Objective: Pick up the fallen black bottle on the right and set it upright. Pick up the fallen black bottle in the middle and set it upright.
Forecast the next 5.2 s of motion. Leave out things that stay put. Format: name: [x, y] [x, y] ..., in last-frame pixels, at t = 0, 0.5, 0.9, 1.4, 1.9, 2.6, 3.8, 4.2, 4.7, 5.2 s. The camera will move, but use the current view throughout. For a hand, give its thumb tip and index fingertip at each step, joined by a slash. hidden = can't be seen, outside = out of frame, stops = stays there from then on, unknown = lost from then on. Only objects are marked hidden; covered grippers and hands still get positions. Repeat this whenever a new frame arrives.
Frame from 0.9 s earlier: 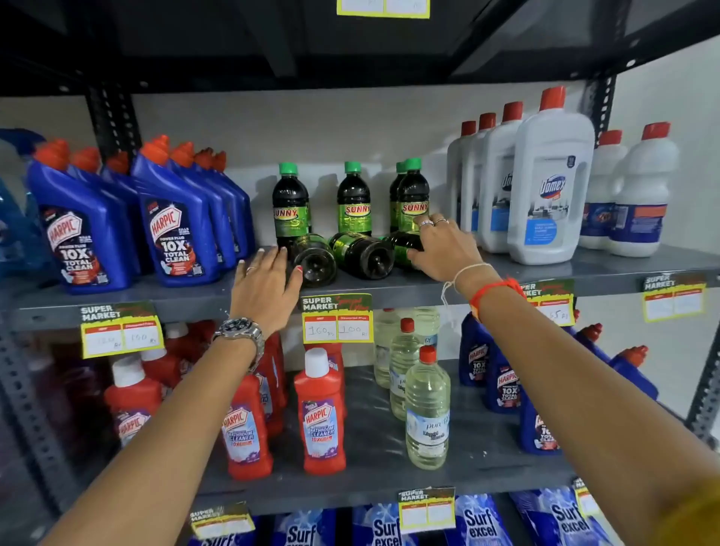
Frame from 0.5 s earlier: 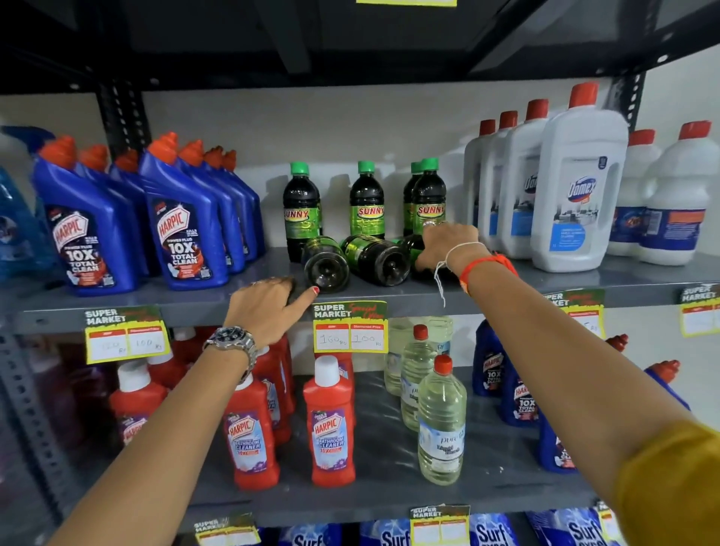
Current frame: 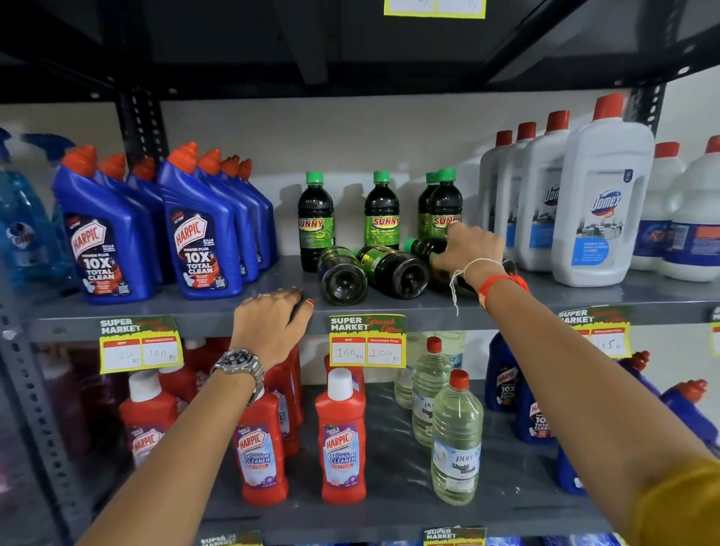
black Sunny bottle with green cap: [452, 267] [461, 233] [463, 234] stops
black Sunny bottle with green cap: [393, 271] [393, 271] [393, 271] [393, 271] [393, 271] [393, 271] [392, 224] [389, 235] stops
right hand: [437, 253]/[454, 243] [441, 227]/[483, 193] [432, 252]/[490, 204] [431, 256]/[489, 232] [440, 254]/[489, 235] [420, 219]/[457, 181] [376, 238]/[421, 211] [353, 252]/[421, 221] [381, 257]/[411, 232] [379, 258]/[411, 235]

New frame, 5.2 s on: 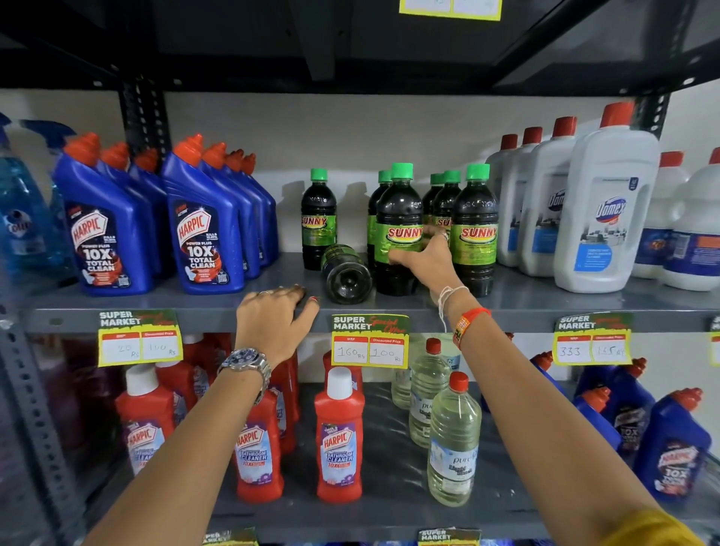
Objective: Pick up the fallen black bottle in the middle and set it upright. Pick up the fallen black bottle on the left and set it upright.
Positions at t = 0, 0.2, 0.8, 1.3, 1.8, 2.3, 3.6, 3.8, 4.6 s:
black Sunny bottle with green cap: [347, 275] [347, 275] [345, 277] [344, 279] [326, 221] [321, 233] stops
left hand: [312, 297]/[301, 304] [313, 298]/[301, 304] [307, 302]/[291, 301] [307, 305]/[291, 306] [307, 303]/[291, 308] [308, 302]/[289, 307] [306, 301]/[287, 295] [314, 282]/[276, 253] [329, 277]/[310, 269]
right hand: [383, 258]/[416, 236] [384, 255]/[413, 237] [311, 266]/[334, 244] [311, 264]/[337, 246] [303, 222]/[354, 195] [290, 251]/[349, 220] [335, 257]/[360, 231] [387, 257]/[405, 239] [381, 274]/[414, 245]

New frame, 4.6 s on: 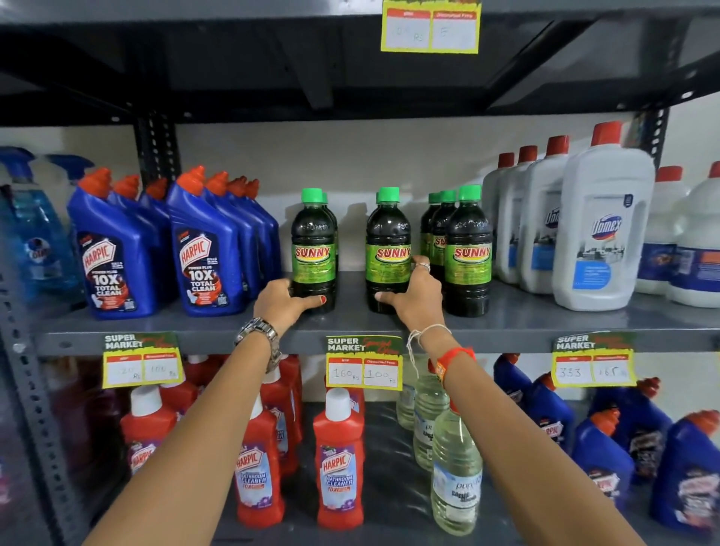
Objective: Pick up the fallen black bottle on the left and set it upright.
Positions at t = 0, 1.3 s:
left hand: [325, 298]/[308, 290] [328, 328]/[294, 328]
right hand: [376, 294]/[409, 265] [443, 306]/[485, 272]

